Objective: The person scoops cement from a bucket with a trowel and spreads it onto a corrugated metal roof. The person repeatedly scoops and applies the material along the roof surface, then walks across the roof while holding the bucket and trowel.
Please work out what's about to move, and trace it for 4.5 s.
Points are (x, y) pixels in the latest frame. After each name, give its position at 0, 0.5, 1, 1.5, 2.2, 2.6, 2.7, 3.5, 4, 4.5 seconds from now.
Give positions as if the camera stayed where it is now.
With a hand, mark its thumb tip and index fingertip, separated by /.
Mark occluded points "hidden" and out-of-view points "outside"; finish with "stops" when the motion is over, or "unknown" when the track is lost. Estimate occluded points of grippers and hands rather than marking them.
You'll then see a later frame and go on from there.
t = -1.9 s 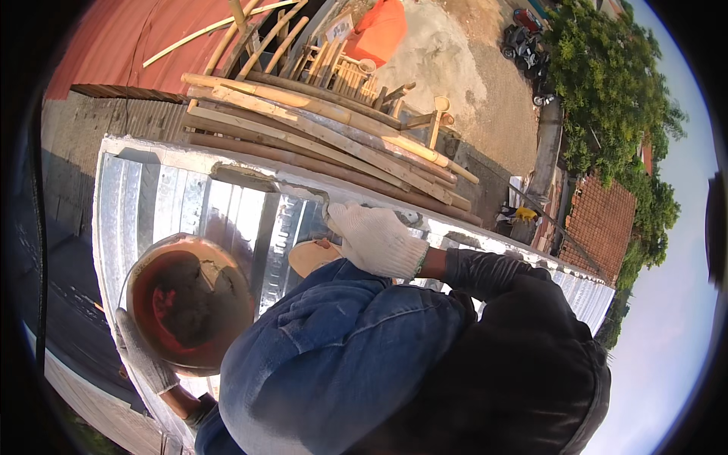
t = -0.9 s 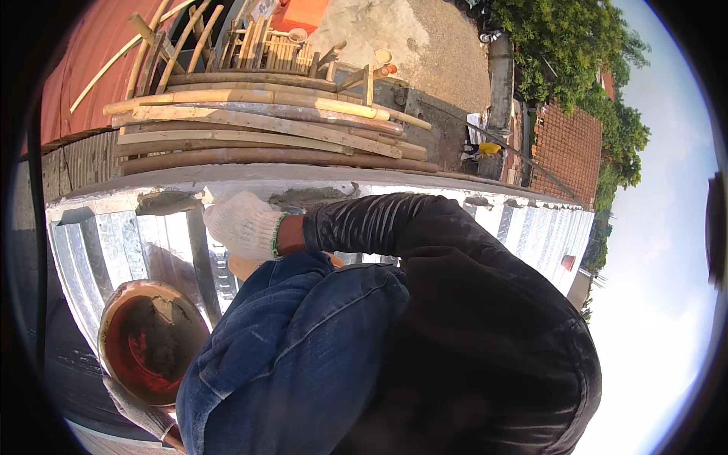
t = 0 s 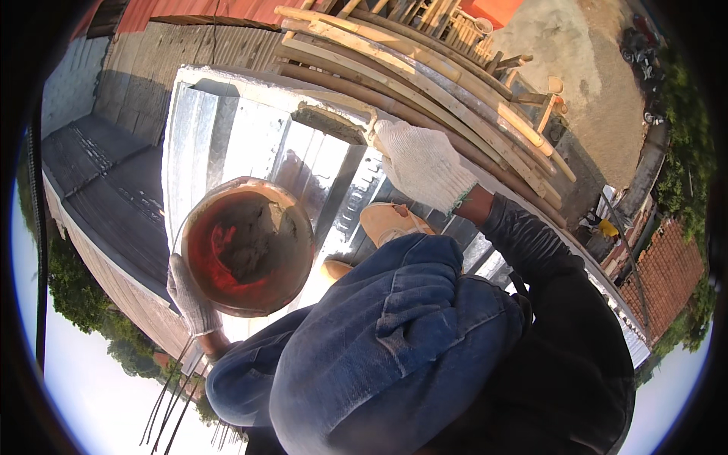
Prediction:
red cement bucket: (246, 248) (245, 249) (244, 248) (262, 243) (258, 243) (261, 242) (259, 243) (259, 236) (257, 240) (254, 243)
pointed metal trowel: (358, 113) (372, 134) (417, 166) (381, 165) (303, 247) (306, 236) (319, 181) (360, 137) (350, 110) (363, 139)
left hand: (173, 258)/(186, 249) (172, 261)/(185, 251) (172, 261)/(183, 252) (186, 256)/(196, 247) (195, 247)/(210, 241) (192, 260)/(202, 250) (192, 263)/(202, 255) (191, 253)/(193, 243) (183, 254)/(197, 249) (182, 263)/(194, 255)
right hand: (388, 159)/(382, 138) (401, 184)/(400, 168) (440, 205)/(441, 193) (428, 218)/(424, 199) (351, 264)/(339, 248) (363, 250)/(375, 239) (373, 215)/(389, 207) (393, 192)/(391, 174) (373, 156)/(376, 137) (400, 193)/(401, 178)

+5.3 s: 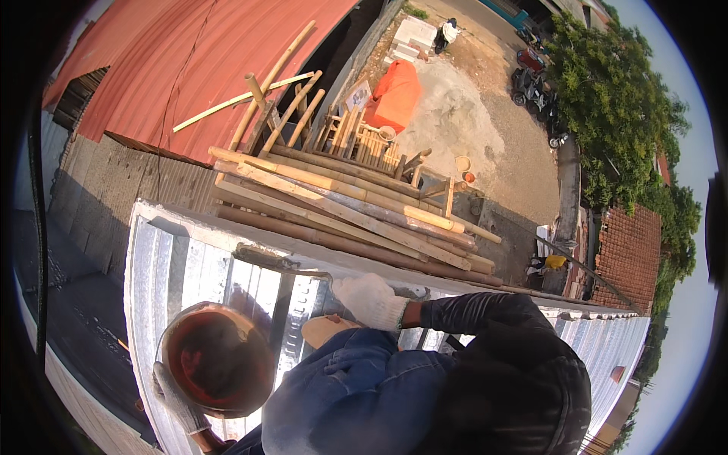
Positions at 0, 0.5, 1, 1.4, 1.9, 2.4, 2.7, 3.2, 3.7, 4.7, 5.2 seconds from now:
red cement bucket: (217, 361) (213, 367) (214, 366) (212, 367) (213, 367) (212, 365) (216, 365) (229, 360) (216, 372) (208, 377) (212, 371)
pointed metal trowel: (316, 274) (344, 280) (302, 266) (330, 276) (326, 268) (372, 253) (329, 270) (243, 320) (247, 365) (213, 343) (247, 358)
left hand: (156, 366)/(166, 360) (151, 380)/(161, 374) (152, 377)/(163, 373) (150, 377)/(161, 373) (149, 378)/(157, 374) (148, 375)/(160, 372) (151, 379)/(158, 373) (182, 367)/(193, 364) (175, 380)/(186, 377) (170, 383)/(179, 374) (175, 377)/(178, 369)
right hand: (353, 303)/(347, 289) (385, 306)/(377, 292) (338, 288)/(333, 276) (360, 295)/(354, 289) (355, 283)/(349, 272) (410, 279)/(399, 264) (377, 296)/(366, 281) (263, 327)/(258, 315) (278, 368)/(278, 353) (248, 347)/(237, 333) (277, 363)/(273, 351)

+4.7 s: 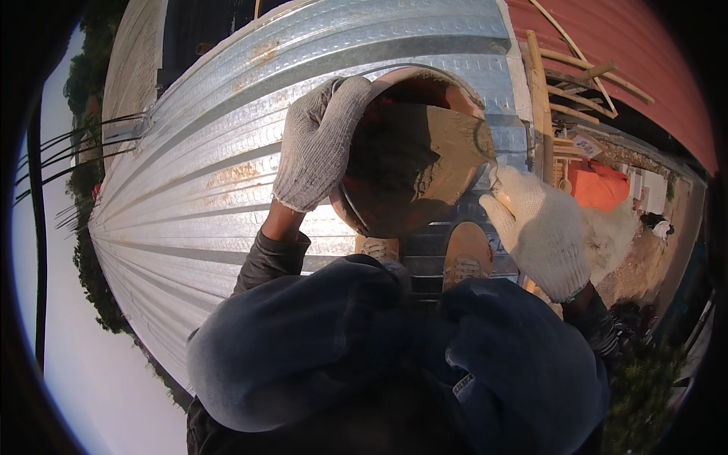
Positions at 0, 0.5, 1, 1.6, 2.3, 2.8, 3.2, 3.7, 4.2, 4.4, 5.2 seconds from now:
red cement bucket: (409, 151) (417, 154) (382, 141) (378, 145) (378, 144) (379, 145) (365, 143) (352, 141) (368, 139) (363, 131) (314, 62)
pointed metal trowel: (455, 142) (429, 184) (450, 174) (529, 43) (520, 30) (518, 32) (510, 33) (532, 47) (584, 151) (574, 157) (518, 78)
left hand: (362, 88)/(369, 95) (375, 93)/(374, 90) (297, 75)/(316, 79) (282, 89)/(300, 103) (280, 87)/(300, 97) (281, 89)/(301, 99) (272, 86)/(290, 101) (261, 83)/(283, 91) (283, 70)/(294, 84) (252, 88)/(268, 95) (241, 49)/(233, 39)
right hand: (487, 205)/(495, 182) (449, 229)/(458, 217) (487, 246)/(494, 218) (522, 64)/(532, 75) (505, 75)/(513, 71) (519, 57)/(526, 57) (493, 69)/(506, 66) (506, 81)/(513, 80) (562, 173)/(555, 169) (553, 195)/(545, 189) (512, 97)/(518, 100)

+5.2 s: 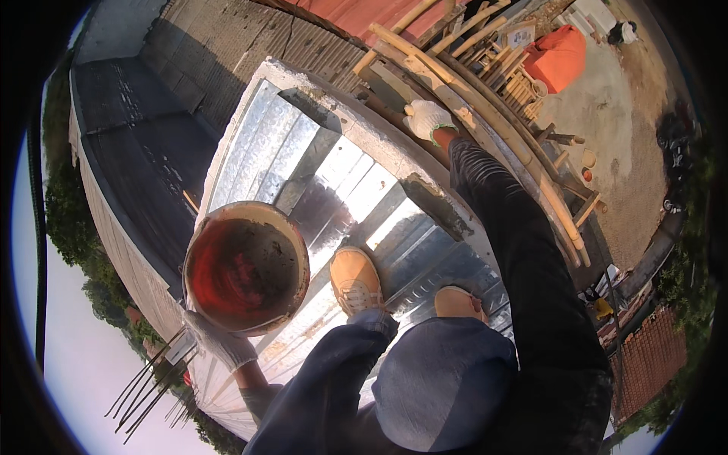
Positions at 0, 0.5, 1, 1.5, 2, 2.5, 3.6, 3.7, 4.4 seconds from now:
red cement bucket: (246, 270) (260, 312) (259, 303) (261, 310) (264, 307) (265, 291) (319, 218) stops
pointed metal trowel: (392, 96) (394, 108) (387, 111) (391, 107) (392, 93) (353, 89) (373, 196) (376, 190) (347, 211)
left hand: (201, 312)/(192, 301) (233, 346)/(216, 342) (223, 334)/(221, 328) (236, 344)/(213, 339) (223, 343)/(223, 333) (214, 330)/(224, 319) (236, 235)/(252, 228) (239, 230)/(256, 223) (247, 224)/(260, 215)
right hand: (403, 119)/(413, 112) (403, 123)/(411, 120) (403, 126)/(407, 122) (405, 124)/(409, 112) (415, 122)/(417, 109) (383, 144)/(383, 123) (423, 236)/(427, 218) (420, 228)/(428, 211) (415, 223)/(394, 202)

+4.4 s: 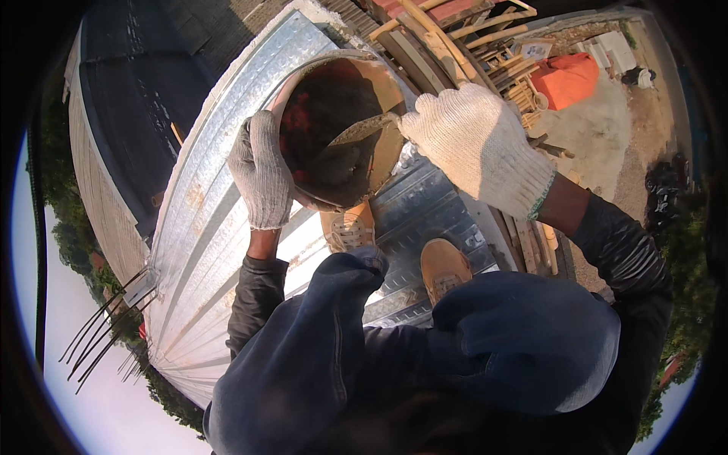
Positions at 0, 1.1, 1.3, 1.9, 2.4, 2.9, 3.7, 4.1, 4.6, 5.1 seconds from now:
red cement bucket: (340, 130) (338, 130) (317, 137) (279, 174) (268, 173) (268, 171) (291, 153) (312, 144) (320, 142) (276, 170)
pointed metal trowel: (366, 129) (368, 165) (367, 156) (381, 46) (363, 71) (361, 39) (427, 84) (391, 121) (347, 171) (383, 85)
left hand: (261, 121)/(273, 120) (257, 119)/(271, 118) (217, 142)/(236, 139) (187, 190)/(199, 180) (183, 189)/(194, 179) (184, 187)/(197, 178) (198, 150)/(217, 155) (223, 141)/(239, 140) (235, 132)/(250, 135) (184, 182)/(201, 174)
right hand: (431, 154)/(416, 129) (415, 184)/(424, 170) (425, 189)/(429, 169) (381, 90)/(397, 82) (369, 139)/(377, 120) (384, 80)/(390, 78) (454, 137)/(450, 112) (452, 165)/(450, 145) (393, 193)/(394, 181) (431, 147)/(435, 120)

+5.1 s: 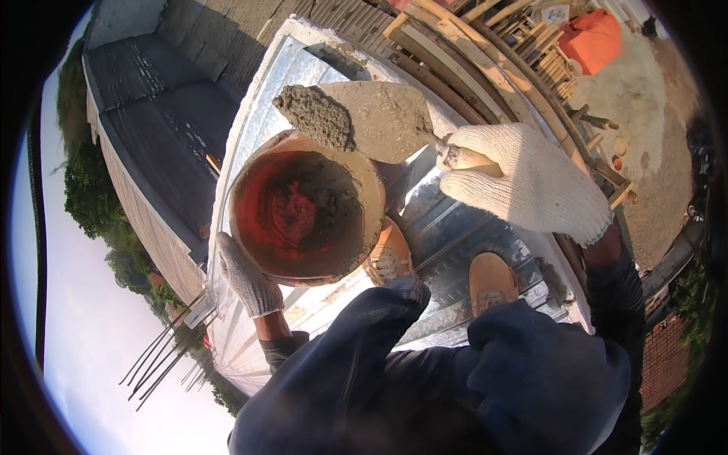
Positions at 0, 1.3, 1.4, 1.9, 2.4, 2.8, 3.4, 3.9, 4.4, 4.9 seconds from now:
red cement bucket: (306, 208) (298, 216) (300, 215) (297, 216) (297, 217) (297, 217) (296, 207) (328, 188) (342, 182) (342, 176)
pointed metal trowel: (384, 121) (356, 50) (353, 53) (387, 79) (359, 72) (367, 75) (414, 91) (431, 131) (374, 196) (346, 189)
left hand: (218, 238)/(233, 224) (217, 242)/(233, 222) (217, 242)/(233, 222) (217, 244)/(231, 227) (218, 244)/(231, 229) (218, 243)/(233, 226) (216, 230)/(234, 216) (230, 221)/(246, 212) (253, 207)/(272, 207) (251, 190)/(266, 183)
right hand: (449, 188)/(453, 149) (370, 114)/(378, 109) (364, 118)/(372, 115) (409, 130)/(414, 116) (391, 120)/(391, 102) (401, 124)/(398, 106) (463, 134)/(453, 114) (479, 200)/(470, 162) (419, 225)/(417, 211) (400, 233)/(400, 211)

